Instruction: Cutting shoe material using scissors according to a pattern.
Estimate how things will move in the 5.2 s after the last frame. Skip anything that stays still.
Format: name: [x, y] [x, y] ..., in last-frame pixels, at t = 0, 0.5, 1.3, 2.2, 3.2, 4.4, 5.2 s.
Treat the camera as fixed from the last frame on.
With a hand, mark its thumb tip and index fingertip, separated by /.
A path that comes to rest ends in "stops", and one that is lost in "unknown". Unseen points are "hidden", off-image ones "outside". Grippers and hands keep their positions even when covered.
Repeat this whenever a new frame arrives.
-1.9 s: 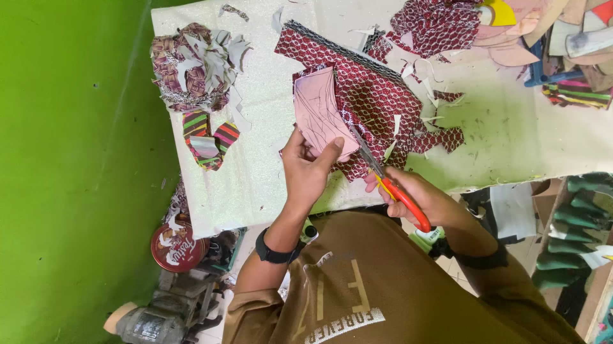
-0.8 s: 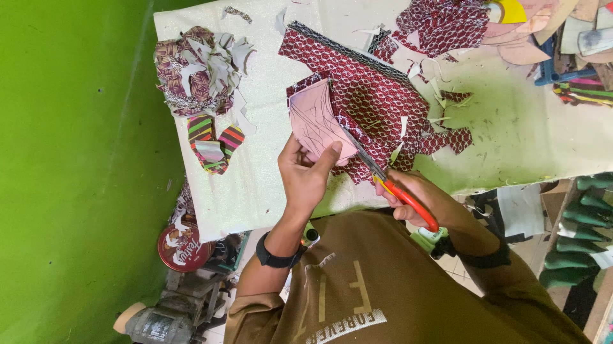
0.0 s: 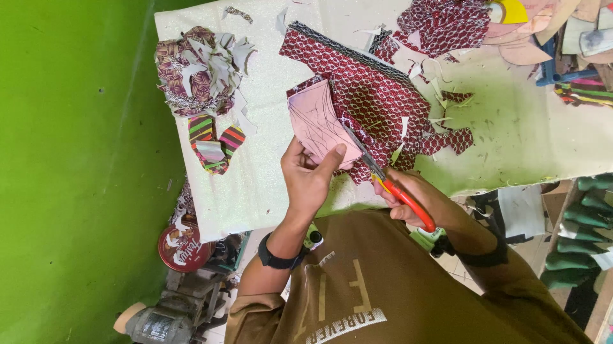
scissors with red and yellow handles: [385, 182] [381, 179] [376, 176] [393, 189] [467, 202] [561, 301] [562, 302]
pink paper pattern: [320, 125] [318, 125] [323, 130] [320, 128] [413, 184] [527, 277] [557, 289]
small maroon patterned fabric piece: [349, 125] [347, 124] [310, 88] [348, 131] [436, 182] [553, 273] [585, 287]
left hand: [340, 148]/[330, 132] [339, 147]/[330, 131] [345, 154]/[337, 136] [341, 154]/[331, 135] [414, 189]/[414, 187] [526, 275]/[523, 268] [557, 285]/[554, 278]
right hand: [392, 219]/[381, 193] [384, 212]/[375, 193] [385, 219]/[374, 191] [414, 240]/[387, 204] [436, 213]/[453, 204] [570, 309]/[545, 299] [575, 337]/[556, 310]

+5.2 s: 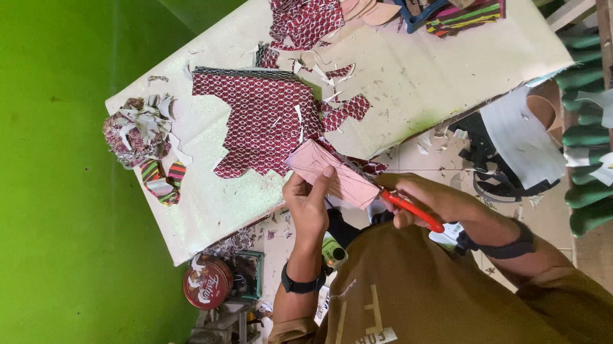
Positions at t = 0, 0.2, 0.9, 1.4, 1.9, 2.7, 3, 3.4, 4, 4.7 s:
scissors with red and yellow handles: [385, 195] [383, 198] [381, 197] [385, 203] [389, 204] [389, 208] [390, 208] [390, 208] [409, 176] [316, 173]
pink paper pattern: [332, 175] [333, 177] [330, 179] [334, 182] [339, 184] [342, 188] [343, 188] [343, 186] [337, 173] [287, 181]
left hand: [328, 171]/[328, 166] [329, 173]/[328, 169] [326, 174]/[325, 171] [330, 177]/[329, 170] [333, 179]/[332, 172] [336, 182]/[338, 176] [338, 182]/[340, 176] [338, 181]/[338, 175] [331, 170]/[331, 165] [278, 176]/[280, 180]
right hand: [398, 220]/[390, 205] [389, 228]/[373, 197] [395, 231]/[398, 213] [397, 232]/[375, 207] [391, 229]/[374, 207] [384, 234]/[365, 201] [385, 238]/[367, 197] [387, 234]/[364, 196] [408, 193]/[396, 180] [306, 191]/[310, 179]

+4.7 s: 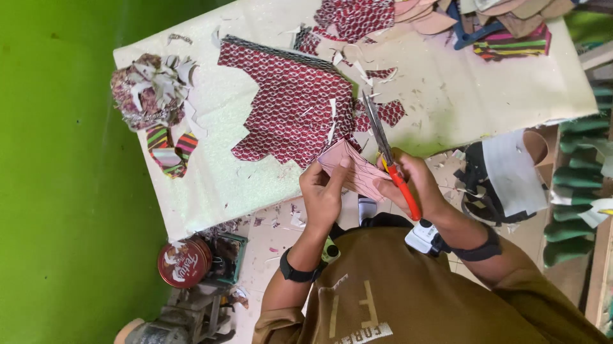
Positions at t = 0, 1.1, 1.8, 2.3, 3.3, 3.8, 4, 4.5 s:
scissors with red and yellow handles: [391, 165] [328, 188] [319, 195] [317, 198] [306, 207] [308, 209] [311, 207] [320, 197]
pink paper pattern: [354, 170] [269, 174] [275, 171] [271, 175] [272, 193] [273, 200] [280, 200] [292, 197]
left hand: [345, 163]/[346, 167] [255, 159]/[260, 154] [263, 154]/[266, 153] [258, 158]/[263, 158] [260, 176]/[264, 172] [260, 180]/[258, 171] [269, 180]/[267, 169] [281, 175]/[280, 165]
right hand: [375, 184]/[382, 171] [325, 194]/[324, 196] [298, 216]/[290, 167] [294, 207]/[287, 178] [285, 216]/[284, 193] [293, 219]/[293, 200] [297, 217]/[298, 199] [313, 212]/[316, 196]

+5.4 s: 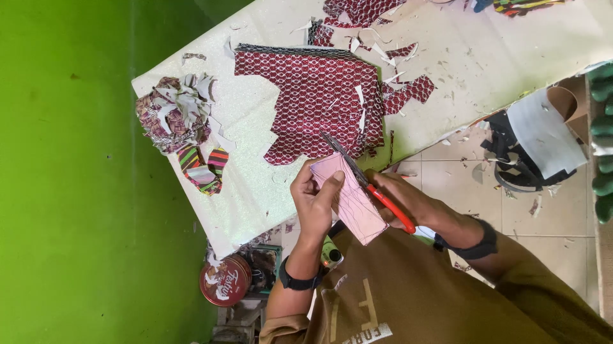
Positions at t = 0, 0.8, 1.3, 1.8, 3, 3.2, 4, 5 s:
scissors with red and yellow handles: [370, 188] [371, 185] [369, 184] [369, 186] [386, 164] [394, 163] [485, 111] [530, 40]
pink paper pattern: [348, 198] [348, 197] [348, 195] [348, 198] [348, 188] [342, 169] [402, 124] [453, 72]
left hand: [339, 174]/[337, 166] [340, 172]/[338, 164] [338, 171]/[337, 161] [339, 173]/[337, 165] [339, 166]/[336, 158] [331, 150]/[329, 141] [388, 109]/[382, 102] [479, 73]/[470, 70]
right hand: [374, 218]/[368, 189] [394, 227]/[368, 188] [379, 237]/[366, 178] [377, 231]/[358, 182] [375, 194]/[371, 173] [384, 183]/[379, 170] [461, 137]/[464, 125] [507, 63]/[513, 45]

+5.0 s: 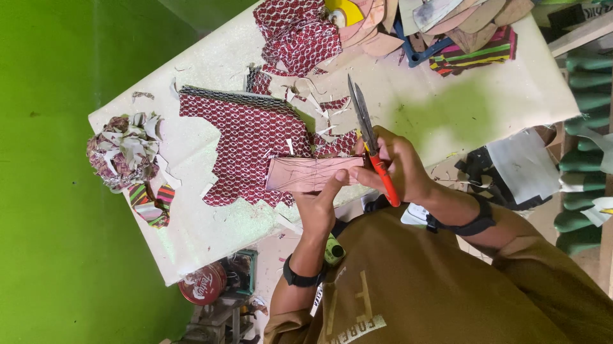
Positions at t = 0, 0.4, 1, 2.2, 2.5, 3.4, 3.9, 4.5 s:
scissors with red and yellow handles: [374, 155] [368, 159] [330, 208] [270, 252] [258, 257] [251, 258] [266, 257] [276, 264]
pink paper pattern: [313, 174] [308, 179] [251, 198] [208, 245] [199, 248] [194, 252] [189, 253] [195, 251]
left hand: [341, 173]/[337, 166] [337, 176]/[336, 169] [277, 190]/[266, 175] [230, 238]/[224, 228] [220, 240]/[217, 234] [217, 246]/[216, 242] [214, 249]/[208, 238] [221, 256]/[217, 245]
right hand: [352, 174]/[361, 156] [349, 180]/[358, 162] [316, 241]/[313, 215] [249, 286]/[269, 256] [237, 299]/[255, 258] [233, 307]/[251, 262] [254, 308]/[256, 257] [269, 318]/[265, 259]

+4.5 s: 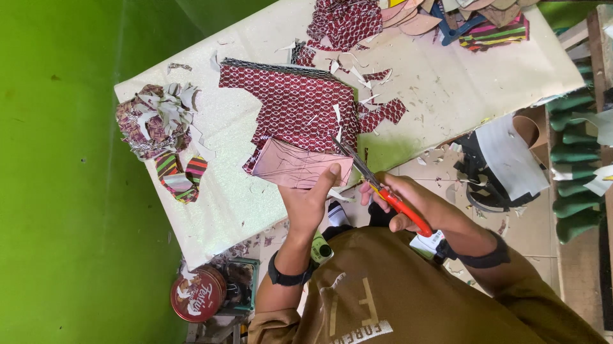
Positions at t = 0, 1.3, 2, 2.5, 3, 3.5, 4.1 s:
scissors with red and yellow handles: [380, 189] [388, 183] [358, 130] [350, 126] [367, 123] stops
pink paper pattern: [301, 166] [311, 163] [305, 163] [319, 145] [348, 147] [383, 99] [359, 73]
small maroon patterned fabric piece: hidden hidden hidden [328, 130] [364, 135] [418, 76] outside
left hand: [333, 167]/[325, 160] [342, 165]/[334, 160] [332, 170]/[319, 156] [336, 157]/[319, 133] [356, 162]/[355, 138] [397, 110]/[396, 102] [380, 70]/[374, 71]
right hand: [394, 232]/[363, 188] [399, 227]/[373, 182] [365, 142]/[366, 124] [361, 137]/[359, 122] [383, 122]/[378, 107] [437, 82]/[433, 84] outside

